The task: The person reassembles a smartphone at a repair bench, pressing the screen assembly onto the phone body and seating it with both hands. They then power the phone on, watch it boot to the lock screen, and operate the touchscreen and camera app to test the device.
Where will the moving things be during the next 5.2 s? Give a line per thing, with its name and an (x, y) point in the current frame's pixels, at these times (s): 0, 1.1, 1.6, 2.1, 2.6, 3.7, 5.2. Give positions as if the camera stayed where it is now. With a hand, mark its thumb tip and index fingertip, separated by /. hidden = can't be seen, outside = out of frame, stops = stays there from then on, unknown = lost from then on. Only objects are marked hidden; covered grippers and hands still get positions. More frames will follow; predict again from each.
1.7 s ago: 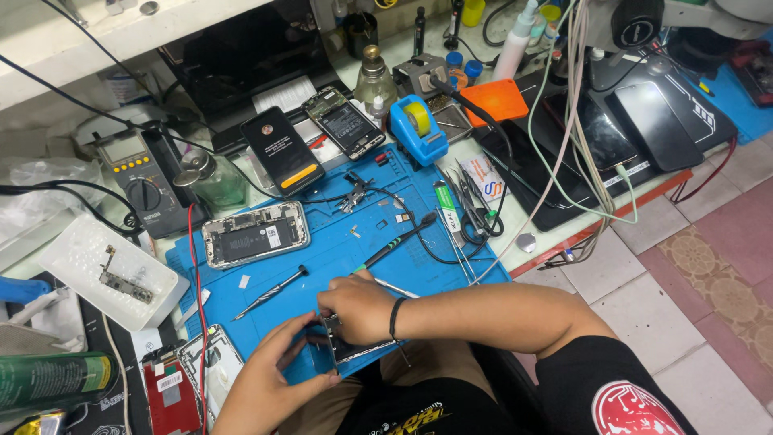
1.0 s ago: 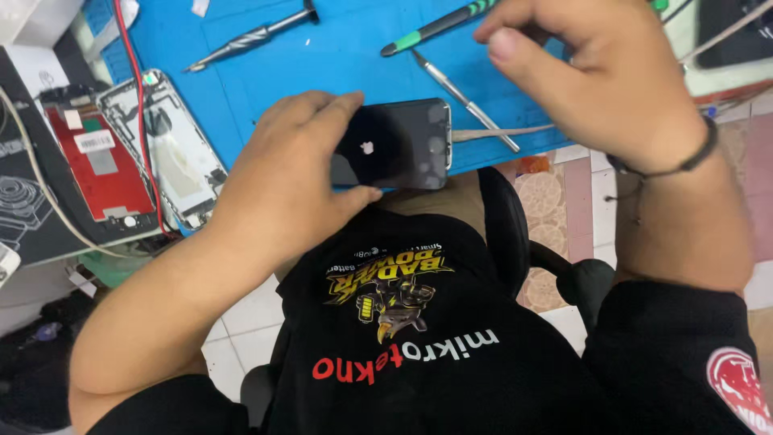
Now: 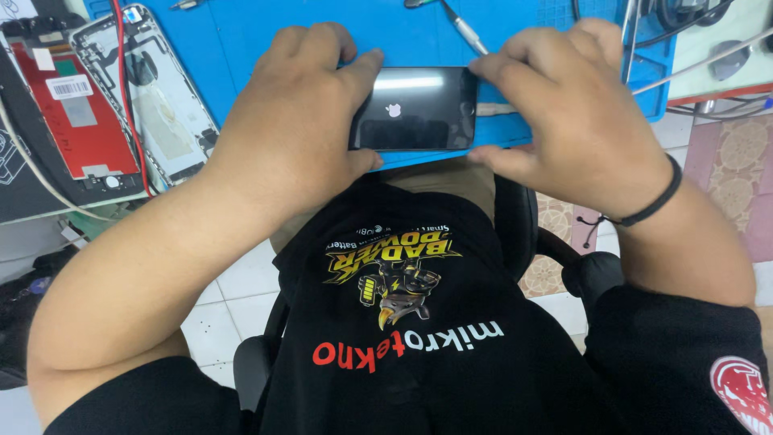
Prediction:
white charging cable: (498, 109) outside outside hidden hidden hidden hidden
left hand: (368, 162)/(376, 59) (361, 159)/(384, 55) (368, 247)/(379, 142) (297, 208)/(279, 211) (279, 214)/(288, 226) (288, 221)/(283, 239) (287, 208)/(286, 235)
right hand: (485, 156)/(480, 77) (590, 187)/(601, 172) (621, 201)/(639, 160) (464, 213)/(469, 203) (482, 165)/(508, 144) (488, 168)/(520, 168) (440, 189)/(465, 168)

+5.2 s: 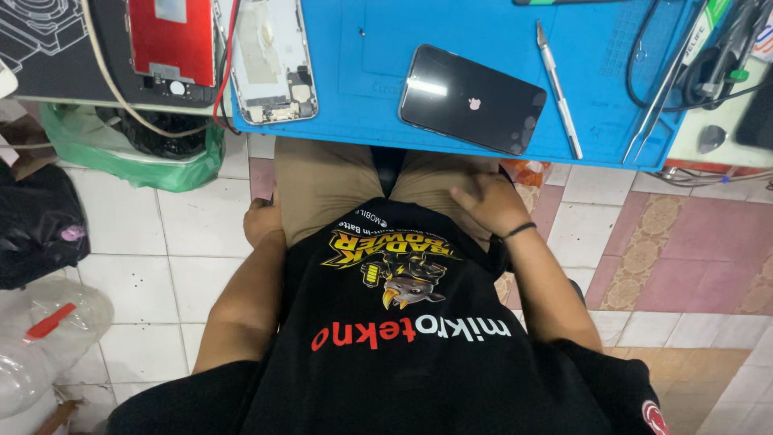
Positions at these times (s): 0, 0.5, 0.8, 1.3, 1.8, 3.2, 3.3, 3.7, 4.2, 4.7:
black smartphone: (472, 100) (472, 99) (475, 99) (466, 75) (443, 66) (440, 68) (440, 68) (440, 68) (440, 68) (441, 59)
left hand: (282, 171)/(271, 199) (283, 167)/(274, 195) (282, 165)/(278, 193) (282, 164)/(278, 194) (282, 165)/(276, 194) (339, 171)/(323, 156) (356, 182)/(339, 161) (426, 235)/(416, 170) (423, 120)/(362, 48) (438, 82)/(370, 45)
right hand: (444, 188)/(466, 175) (478, 170)/(490, 76) (491, 161)/(495, 65) (471, 145)/(505, 67) (422, 127)/(490, 53) unknown

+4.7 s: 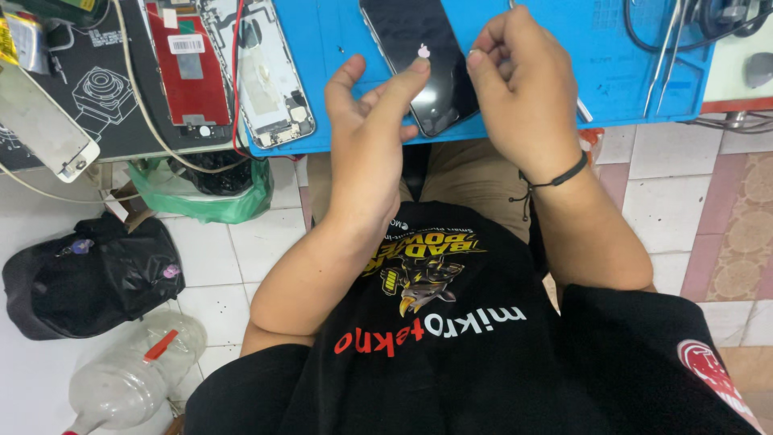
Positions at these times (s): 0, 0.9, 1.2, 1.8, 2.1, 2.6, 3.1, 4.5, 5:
black smartphone: (420, 57) (398, 60) (409, 72) (414, 77) (442, 99) (437, 100) (420, 91) hidden hidden
small silver SIM tray: hidden (478, 84) (463, 84) (471, 92) (475, 103) (480, 117) hidden hidden hidden
left hand: (419, 79)/(364, 61) (389, 97)/(405, 35) (404, 109)/(413, 53) (415, 110)/(411, 61) (435, 131)/(426, 83) (439, 130)/(394, 16) (418, 118)/(388, 13) outside (418, 314)/(438, 258)
right hand: (478, 57)/(488, 50) (489, 86)/(484, 70) (474, 84)/(468, 62) (480, 95)/(480, 69) (489, 120)/(502, 38) (493, 118)/(482, 82) (477, 121)/(463, 89) unknown

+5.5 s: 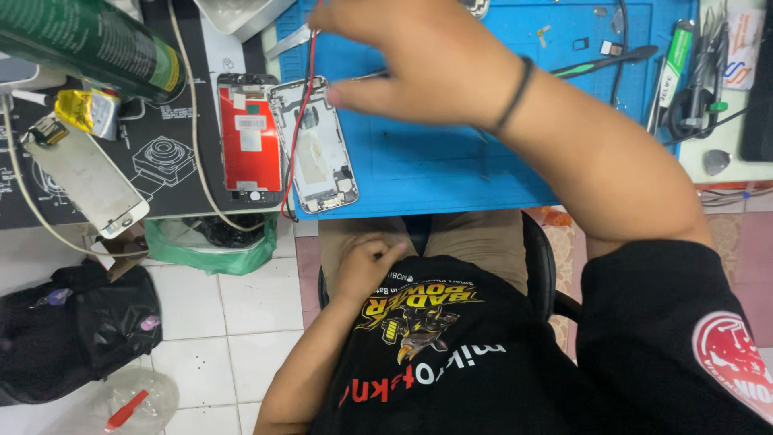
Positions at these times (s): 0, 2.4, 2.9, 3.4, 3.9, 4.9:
left hand: (408, 247)/(391, 247) (400, 224)/(369, 201) stops
right hand: (377, 116)/(361, 53) (411, 76)/(401, 67) (381, 97)/(356, 67) unknown

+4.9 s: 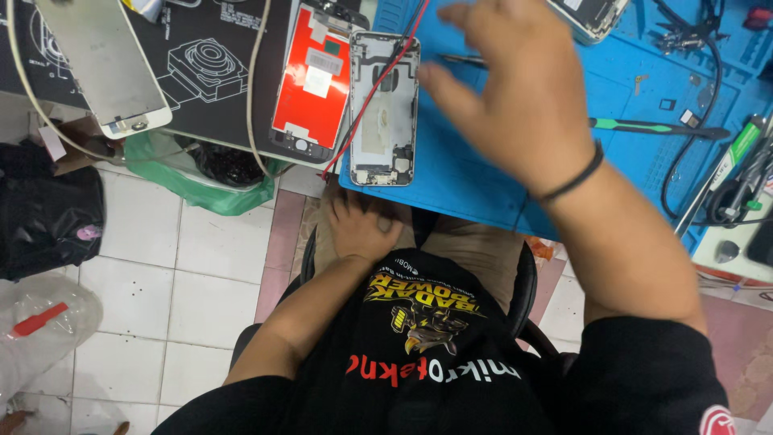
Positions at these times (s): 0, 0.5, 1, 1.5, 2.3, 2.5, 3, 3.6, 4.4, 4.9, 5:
black smartphone: hidden hidden (463, 13) (462, 180) (460, 185) (464, 186) (472, 191) (473, 195) (485, 205) (492, 211) (494, 211)
left hand: (408, 211)/(388, 175) (408, 208)/(393, 176) (446, 255)/(440, 234) (390, 158)/(480, 155) (388, 164)/(505, 207) (397, 169)/(507, 211) (406, 177)/(512, 210) (404, 166)/(512, 197) (423, 176)/(522, 215) (432, 175)/(524, 211) (433, 171)/(521, 200)

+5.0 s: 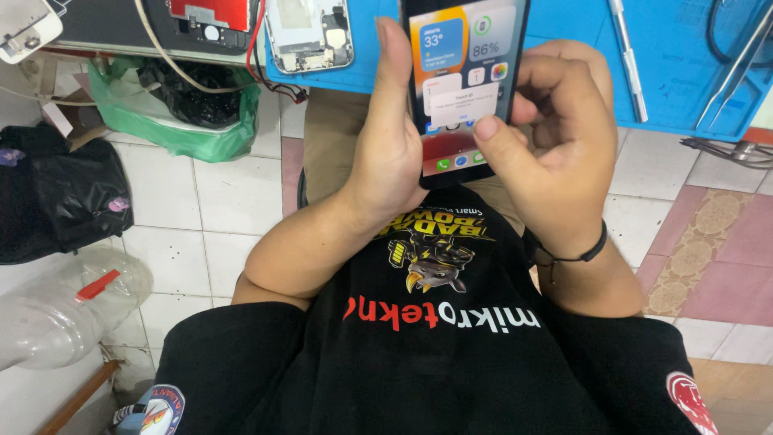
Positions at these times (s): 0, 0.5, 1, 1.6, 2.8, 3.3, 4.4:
black smartphone: (463, 82) (466, 83) (480, 83) (472, 31) (470, 4) (465, 5) (448, 1)
left hand: (371, 36)/(495, 60) (376, 34)/(506, 76) (398, 35)/(514, 70) outside/(520, 9) outside outside outside
right hand: (479, 121)/(513, 80) (490, 138)/(519, 88) (490, 111)/(520, 93) (493, 131)/(550, 22) (485, 122)/(566, 4) (476, 120)/outside (462, 126)/outside

